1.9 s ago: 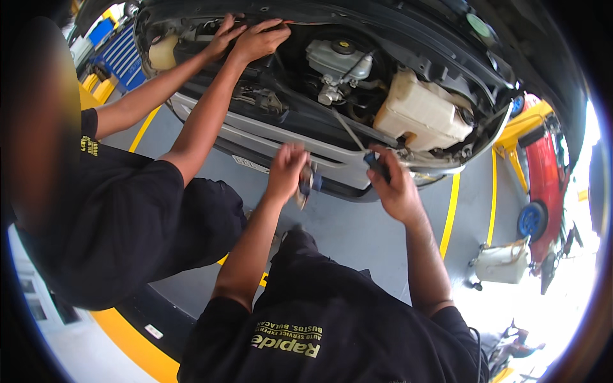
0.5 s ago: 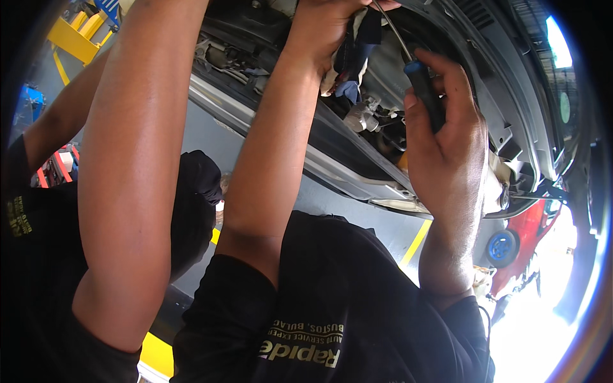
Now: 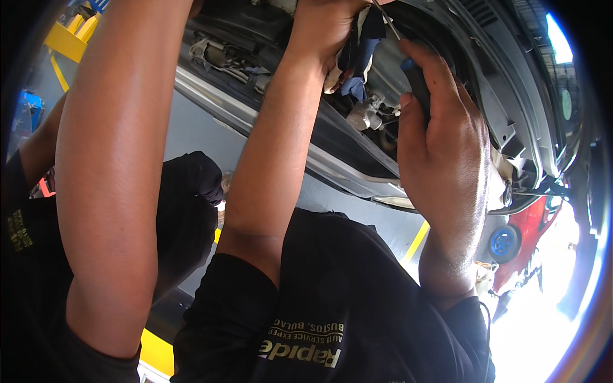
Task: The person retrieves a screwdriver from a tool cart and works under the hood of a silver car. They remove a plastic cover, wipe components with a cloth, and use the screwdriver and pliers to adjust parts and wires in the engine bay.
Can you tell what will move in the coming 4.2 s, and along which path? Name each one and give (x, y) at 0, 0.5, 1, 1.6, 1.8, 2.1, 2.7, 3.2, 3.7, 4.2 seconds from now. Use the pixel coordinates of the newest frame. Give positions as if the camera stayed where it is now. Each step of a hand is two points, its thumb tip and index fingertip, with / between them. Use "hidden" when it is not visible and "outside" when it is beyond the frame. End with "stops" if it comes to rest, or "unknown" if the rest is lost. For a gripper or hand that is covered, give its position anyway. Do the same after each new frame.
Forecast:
blue and black screwdriver: (406, 59) (403, 55) (405, 59) (428, 49) (429, 49) (434, 47) (436, 46) (436, 45) (460, 62) (435, 21)
dark blue and white cloth: (355, 57) (356, 57) (357, 60) (357, 57) (357, 55) (358, 54) (359, 53) (360, 53) (347, 46) (345, 45)
right hand: (416, 96)/(408, 45) (412, 93)/(405, 44) (413, 87)/(403, 43) (434, 70)/(427, 38) (434, 63)/(427, 33) (437, 61)/(429, 33) (437, 58)/(429, 30) (436, 57)/(428, 28) (454, 75)/(459, 44) (417, 15)/outside

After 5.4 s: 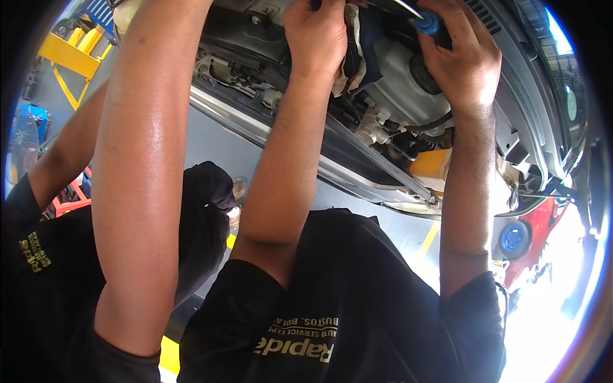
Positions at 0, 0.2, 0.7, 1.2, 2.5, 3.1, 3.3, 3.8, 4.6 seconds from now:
blue and black screwdriver: (426, 21) (426, 20) (427, 28) hidden (417, 22) (412, 14) (411, 14) (409, 15) (432, 73)
dark blue and white cloth: (356, 53) (355, 54) (352, 59) (360, 65) (369, 67) (360, 63) (357, 61) (362, 66) (360, 65)
left hand: outside outside outside outside (376, 12)/(375, 1) (374, 11)/outside (375, 12)/outside (373, 12)/(369, 3) (375, 12)/(369, 2)
right hand: (436, 30)/(432, 6) (435, 30)/(433, 8) (433, 29)/(430, 11) (428, 24)/(428, 8) (433, 35)/(435, 22) (430, 28)/(434, 17) (429, 30)/(432, 18) (426, 28)/(431, 16) (449, 94)/(438, 63)

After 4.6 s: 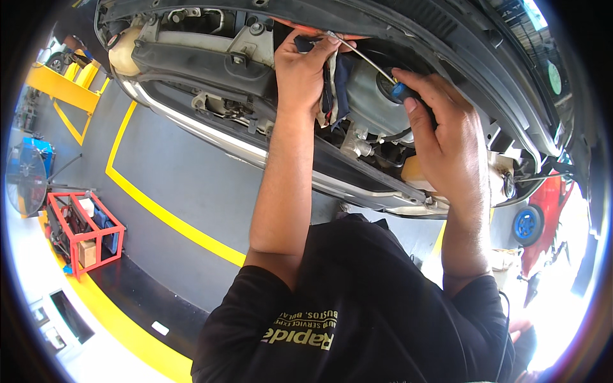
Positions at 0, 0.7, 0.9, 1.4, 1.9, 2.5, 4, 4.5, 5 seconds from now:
blue and black screwdriver: (396, 85) (399, 69) (403, 68) (406, 67) (406, 67) (407, 68) (428, 73) (375, 12) (360, 14)
right hand: (415, 101)/(400, 74) (422, 75)/(405, 52) (421, 73)/(401, 51) (421, 75)/(404, 56) (419, 77)/(404, 59) (419, 76)/(401, 57) (418, 87)/(416, 71) (378, 36)/(395, 4) (388, 32)/(379, 3)

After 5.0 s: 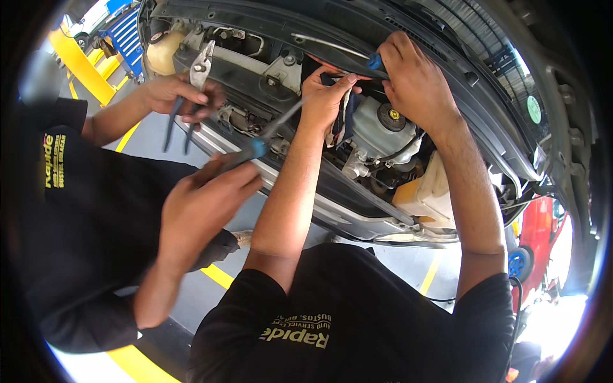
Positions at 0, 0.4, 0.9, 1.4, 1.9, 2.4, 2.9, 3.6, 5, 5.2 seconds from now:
blue and black screwdriver: (371, 59) (386, 52) (393, 50) (400, 49) (405, 53) hidden hidden hidden (415, 28) (420, 28)
blue and grey needle-nose pliers: (253, 149) (253, 149) (253, 149) (253, 149) (253, 149) (253, 149) (253, 149) (344, 124) (321, 219) (319, 214)
left hand: (356, 75)/(351, 69) (357, 75)/(352, 67) (347, 77)/(348, 71) (326, 129)/(338, 125) (319, 140)/(334, 139) (322, 100)/(340, 104) (313, 77)/(332, 83) (334, 146)/(344, 131) (337, 230)/(332, 221) (338, 223)/(332, 213)
right hand: (390, 76)/(386, 52) (384, 70)/(396, 49) (383, 67)/(400, 47) (382, 62)/(404, 43) (389, 65)/(407, 48) (389, 64)/(408, 44) (388, 64)/(407, 43) (390, 59)/(413, 33) (425, 38)/(427, 23) (439, 50)/(444, 32)

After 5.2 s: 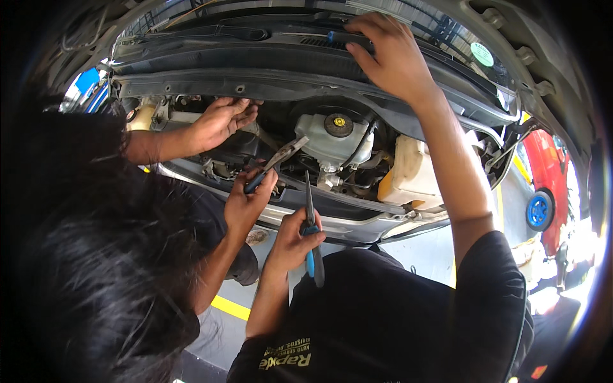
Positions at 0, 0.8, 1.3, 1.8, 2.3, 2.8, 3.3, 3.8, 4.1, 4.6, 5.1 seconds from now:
dark blue and white cloth: hidden (272, 149) (274, 146) (274, 162) (274, 152) (269, 151) (265, 151) (265, 151) (270, 152) (280, 153) (292, 156)
blue and grey needle-nose pliers: (311, 231) (344, 187) (334, 169) (314, 164) (306, 157) (300, 161) (295, 158) (294, 154) stops
left hand: (324, 232)/(318, 226) (261, 103)/(262, 108) (257, 102)/(252, 86) (274, 116)/(261, 86) (281, 101)/(274, 94) (278, 104)/(276, 98) (278, 106)/(274, 101) (277, 106)/(274, 100) (277, 106)/(275, 101) (277, 109)/(269, 101) (295, 139)/(283, 127)
right hand: (354, 49)/(353, 30) (369, 228)/(336, 192) (341, 206)/(327, 183) (310, 197)/(312, 160) (306, 184)/(304, 169) (302, 192)/(298, 161) (297, 191)/(305, 154) (292, 186)/(303, 153) (287, 168)/(301, 154) (285, 157)/(291, 161) (283, 160)/(288, 162)

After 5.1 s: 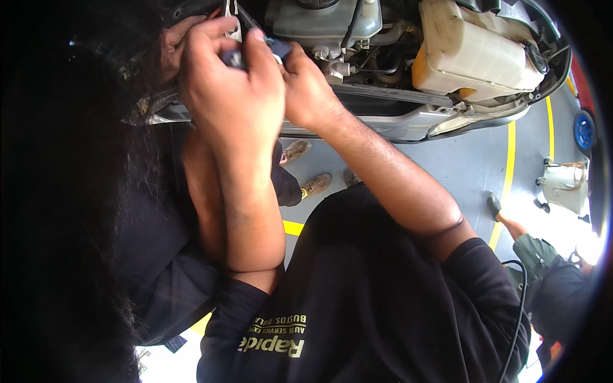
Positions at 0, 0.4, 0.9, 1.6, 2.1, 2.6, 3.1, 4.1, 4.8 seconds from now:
dark blue and white cloth: (257, 55) (282, 147) (303, 198) stops
blue and grey needle-nose pliers: (275, 46) (268, 45) (264, 44) (263, 45) (263, 43) (262, 42) (260, 43) (261, 48) (263, 44)
left hand: (252, 32)/(227, 25) (309, 164)/(291, 157) (314, 189)/(311, 182) (315, 185)/(314, 183) stops

